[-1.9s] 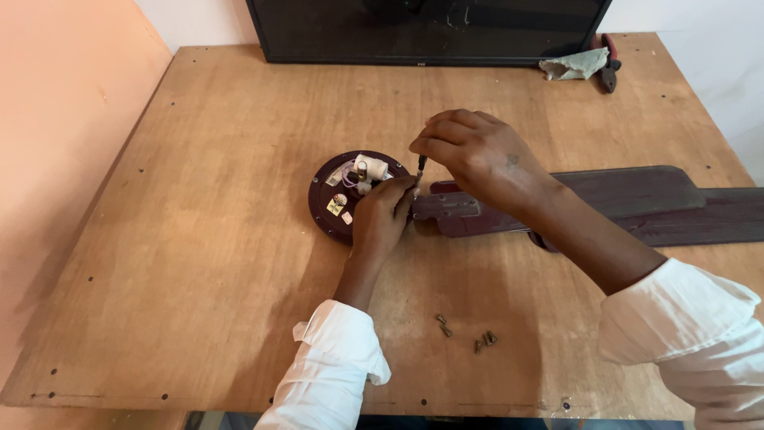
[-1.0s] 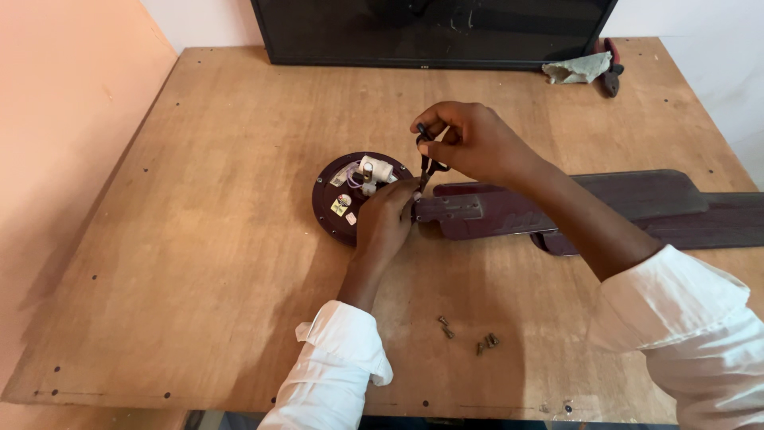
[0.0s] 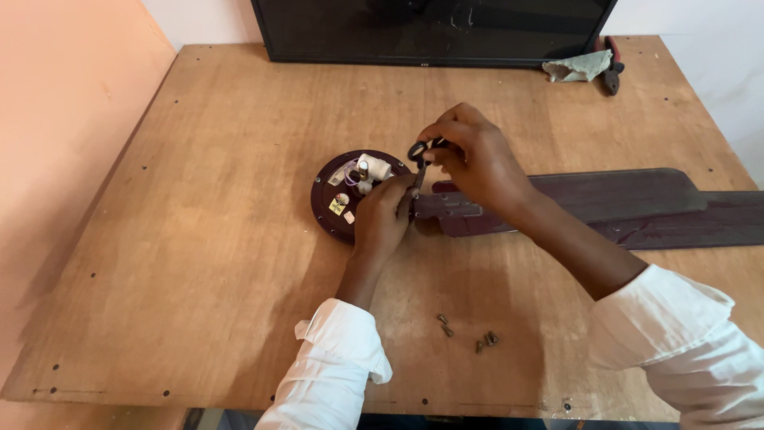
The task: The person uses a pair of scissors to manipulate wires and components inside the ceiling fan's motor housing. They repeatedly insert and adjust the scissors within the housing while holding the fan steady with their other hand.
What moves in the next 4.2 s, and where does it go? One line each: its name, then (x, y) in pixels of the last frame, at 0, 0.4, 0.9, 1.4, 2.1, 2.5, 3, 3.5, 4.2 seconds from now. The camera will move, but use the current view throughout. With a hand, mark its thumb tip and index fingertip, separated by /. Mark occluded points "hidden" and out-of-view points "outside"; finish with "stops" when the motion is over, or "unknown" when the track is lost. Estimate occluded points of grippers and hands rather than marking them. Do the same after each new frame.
right hand: (440, 151)/(423, 137) (434, 149)/(431, 139) (432, 147)/(428, 138) (432, 148)/(428, 139) (429, 151)/(420, 131) (422, 155)/(417, 138) (430, 163)/(417, 137) (425, 158)/(426, 140) (422, 139)/(421, 137)

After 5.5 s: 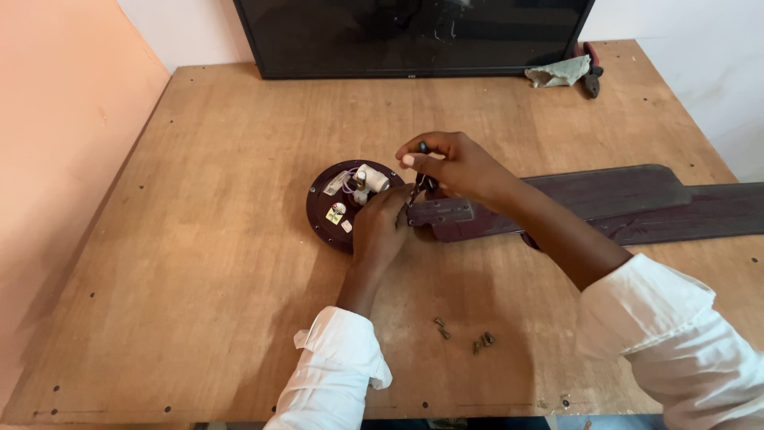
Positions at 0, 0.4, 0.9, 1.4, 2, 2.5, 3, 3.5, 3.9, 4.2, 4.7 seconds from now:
black-handled scissors: (419, 180) (418, 179) (417, 180) (433, 194) (533, 251) (538, 291) stops
long maroon fan blade: (561, 201) (561, 201) (561, 201) (561, 201) (561, 201) (571, 204) (565, 206) (567, 213) stops
left hand: (402, 206)/(411, 185) (400, 207)/(411, 186) (399, 209)/(409, 186) (401, 206)/(411, 182) (385, 187)/(376, 170) (377, 185)/(366, 166) (378, 191)/(358, 169) stops
right hand: (408, 161)/(405, 164) (412, 146)/(417, 161) (430, 130)/(435, 148) (434, 191)/(430, 191) (529, 243)/(542, 250) (495, 254)/(487, 201) (462, 248)/(458, 198) (458, 248)/(458, 196) stops

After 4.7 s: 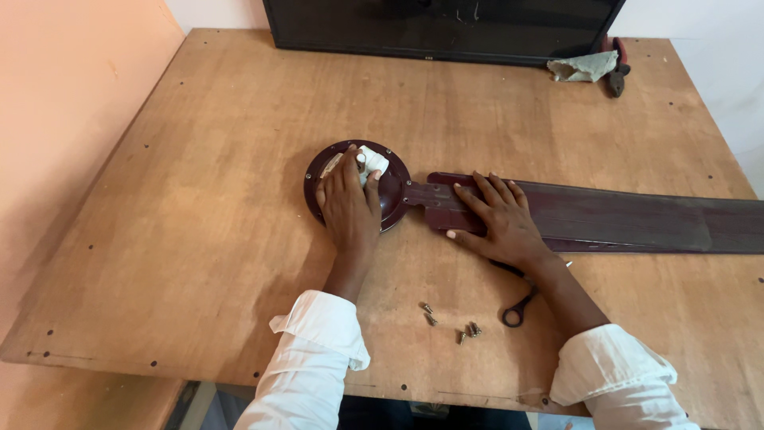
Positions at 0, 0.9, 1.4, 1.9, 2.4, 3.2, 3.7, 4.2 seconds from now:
small metal screw: hidden (460, 336) (452, 324) (415, 191) (403, 194) stops
right hand: (450, 236)/(458, 184) (467, 344)/(462, 328) (464, 334)/(453, 318) (421, 193)/(421, 181) (410, 199)/(407, 188) stops

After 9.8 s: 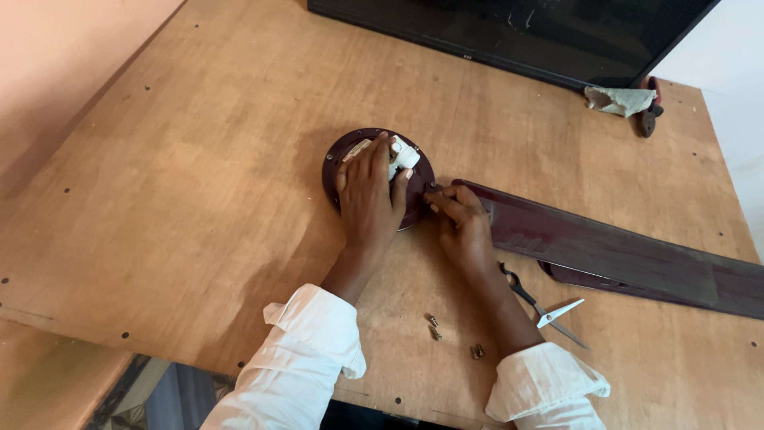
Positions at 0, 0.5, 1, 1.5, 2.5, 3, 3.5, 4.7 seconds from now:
right hand: (444, 213)/(427, 193) (425, 200)/(433, 194) (433, 205)/(433, 194) (431, 204)/(435, 195) stops

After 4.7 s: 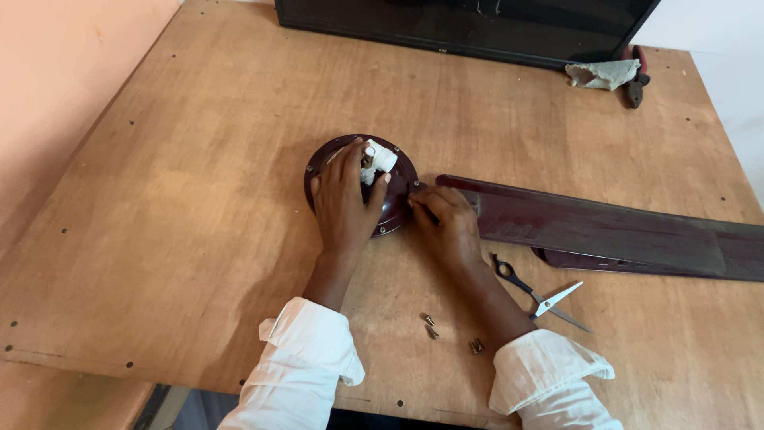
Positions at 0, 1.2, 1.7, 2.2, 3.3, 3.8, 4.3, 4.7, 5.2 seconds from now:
long maroon fan blade: (581, 223) (581, 223) (581, 223) (562, 195) stops
left hand: (385, 176)/(361, 141) (387, 179)/(363, 144) (385, 180)/(350, 146) (383, 177)/(345, 151) (383, 180)/(345, 150) (383, 180)/(344, 151) (383, 180)/(344, 151) (385, 181)/(342, 149) (414, 192)/(419, 178)
right hand: (413, 203)/(415, 195) (410, 204)/(418, 189) (426, 205)/(413, 192) (412, 195)/(416, 186) (418, 197)/(419, 186) (415, 199)/(416, 182) (407, 197)/(421, 194) (419, 190)/(423, 185) (492, 252)/(485, 228)

